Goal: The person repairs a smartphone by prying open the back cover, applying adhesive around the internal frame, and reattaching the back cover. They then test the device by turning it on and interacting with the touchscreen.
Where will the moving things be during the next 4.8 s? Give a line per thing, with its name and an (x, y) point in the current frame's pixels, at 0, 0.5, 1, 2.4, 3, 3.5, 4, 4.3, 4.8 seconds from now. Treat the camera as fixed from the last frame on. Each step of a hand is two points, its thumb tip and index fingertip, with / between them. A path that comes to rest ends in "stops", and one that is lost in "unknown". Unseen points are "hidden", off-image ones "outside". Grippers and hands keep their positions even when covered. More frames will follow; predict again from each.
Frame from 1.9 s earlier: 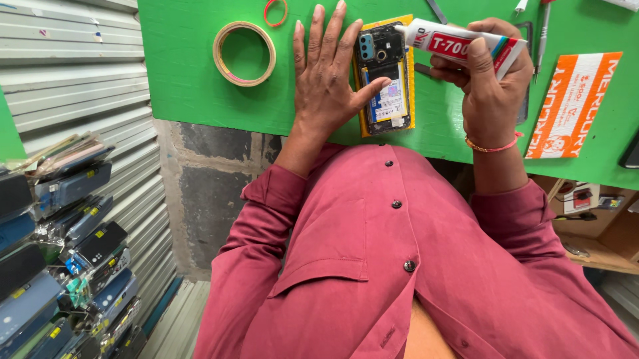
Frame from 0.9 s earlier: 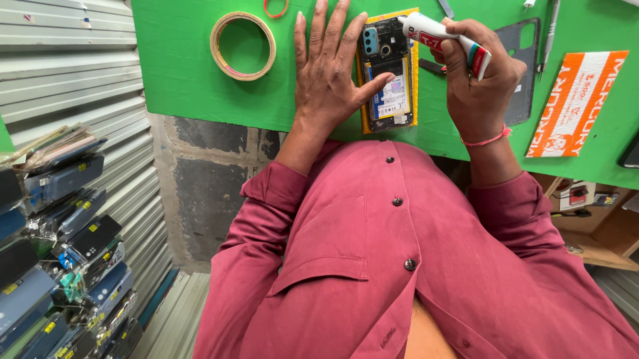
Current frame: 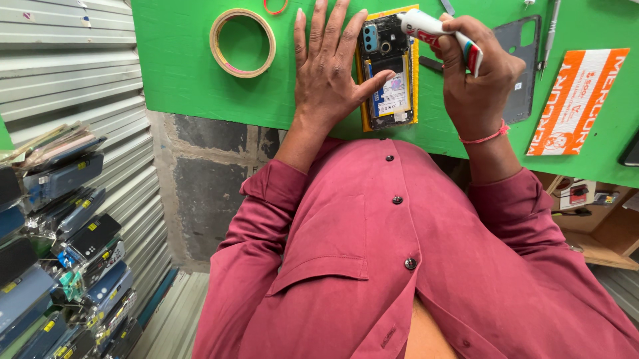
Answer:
white T-7000 glue tube: (441, 37) (450, 36) (455, 39) (457, 44) (456, 51) (466, 49) (478, 49) (472, 43) (465, 38)
right hand: (441, 37)/(448, 23) (449, 35)/(457, 26) (454, 37)/(461, 25) (456, 42)/(464, 30) (455, 49)/(460, 40) (483, 53)/(477, 33) (509, 48)/(487, 36) (475, 41)/(476, 29) (469, 32)/(468, 26)

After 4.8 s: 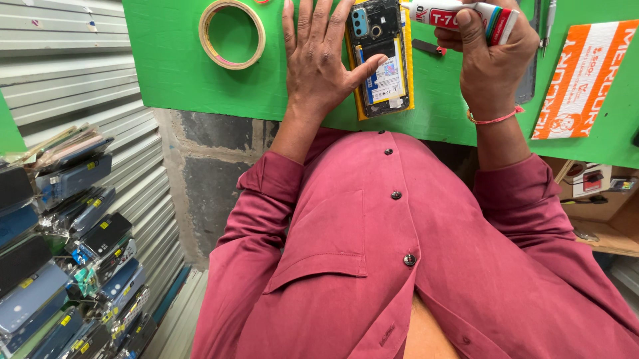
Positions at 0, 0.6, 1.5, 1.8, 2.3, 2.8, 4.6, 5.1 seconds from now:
white T-7000 glue tube: (461, 17) (460, 26) (456, 41) (455, 46) (454, 54) (455, 59) (454, 80) (454, 86)
left hand: (385, 57)/outside (384, 55)/outside (379, 56)/(338, 1) (379, 55)/outside (378, 55)/outside (378, 54)/outside (375, 49)/(334, 4) unknown
right hand: (465, 10)/(464, 4) (460, 20)/(459, 10) (458, 35)/(458, 27) (458, 43)/(458, 32) (455, 49)/(457, 38) (455, 54)/(458, 42) (454, 72)/(458, 64) (454, 78)/(457, 70)

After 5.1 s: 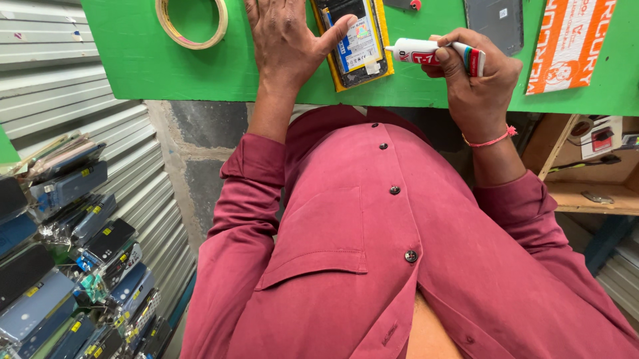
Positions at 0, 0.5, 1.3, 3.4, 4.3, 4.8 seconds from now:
white T-7000 glue tube: (437, 54) (439, 63) (437, 74) (382, 88) (388, 85) (404, 84)
right hand: (436, 45)/(439, 36) (438, 55)/(441, 46) (434, 64)/(437, 54) (378, 84)/(384, 78) (386, 82)/(391, 75) (401, 79)/(406, 76)

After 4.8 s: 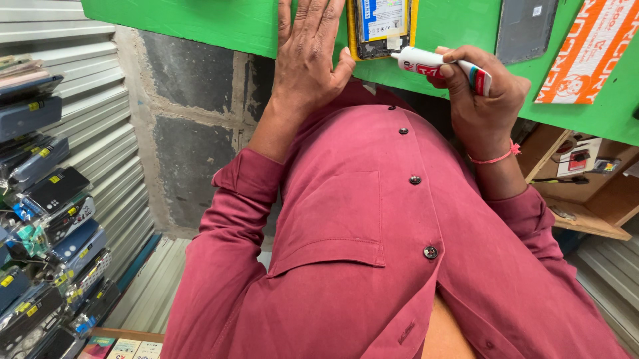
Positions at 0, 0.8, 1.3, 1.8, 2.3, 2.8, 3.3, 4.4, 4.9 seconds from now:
white T-7000 glue tube: (442, 68) (417, 64) (404, 50) (401, 40) (403, 38) (403, 23) (405, 4) outside outside
left hand: (346, 48)/outside (361, 71)/outside stops
right hand: (442, 62)/(446, 60) (414, 60)/(423, 57) (403, 50)/(409, 45) (401, 41)/(406, 34) (402, 38)/(409, 31) (403, 23)/(409, 14) (402, 4)/outside outside outside

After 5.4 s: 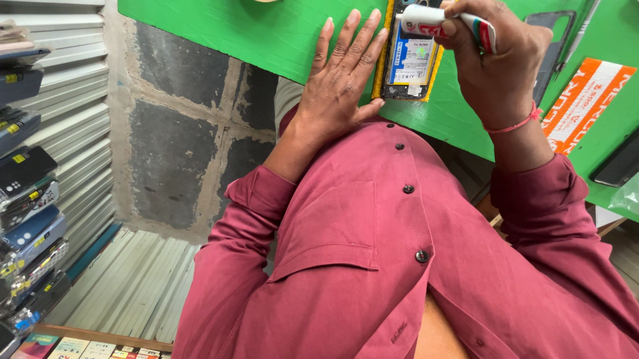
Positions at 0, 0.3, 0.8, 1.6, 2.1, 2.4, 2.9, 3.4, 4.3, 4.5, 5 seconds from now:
white T-7000 glue tube: (447, 25) (448, 28) (450, 15) (450, 4) (449, 2) outside outside outside outside outside outside
right hand: (448, 21)/(453, 16) (452, 25)/(451, 18) (448, 15)/(452, 17) (461, 5)/(460, 12) outside/(454, 2) outside outside outside outside/(483, 0) outside outside

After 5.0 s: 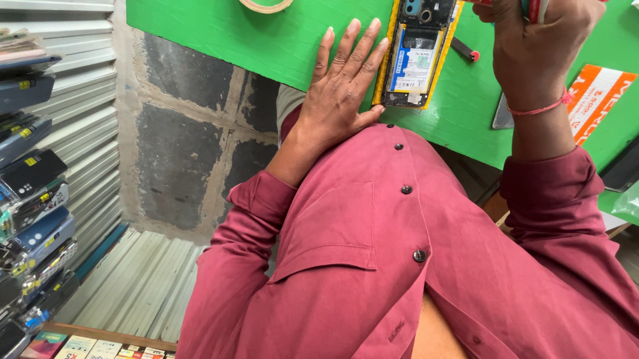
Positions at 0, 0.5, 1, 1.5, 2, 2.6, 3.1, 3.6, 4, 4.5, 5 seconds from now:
white T-7000 glue tube: (511, 3) (524, 8) (562, 13) (539, 11) (571, 15) hidden hidden hidden hidden hidden hidden
phone back cover, blue with portrait and grey inside: (503, 112) (503, 112) (503, 112) (503, 112) (503, 112) (503, 112) (576, 80) (627, 92) (595, 84) (477, 81) (507, 65)
left hand: (386, 111)/(387, 38) (385, 112)/(392, 42) (384, 111)/(388, 38) (385, 111)/(387, 38) (385, 112)/(388, 39) (386, 113)/(386, 39) (384, 113)/(386, 42) (380, 107)/(382, 42) (427, 117)/(441, 77) (439, 101)/(448, 85) (419, 99)/(399, 108)
right hand: outside/(487, 2) outside/(502, 10) outside/(521, 15) outside/(516, 7) outside/(556, 19) (593, 7)/(604, 18) (520, 115)/(573, 103) (570, 127)/(592, 105) (544, 104)/(560, 84) (463, 114)/(494, 74) (508, 76)/(502, 57)

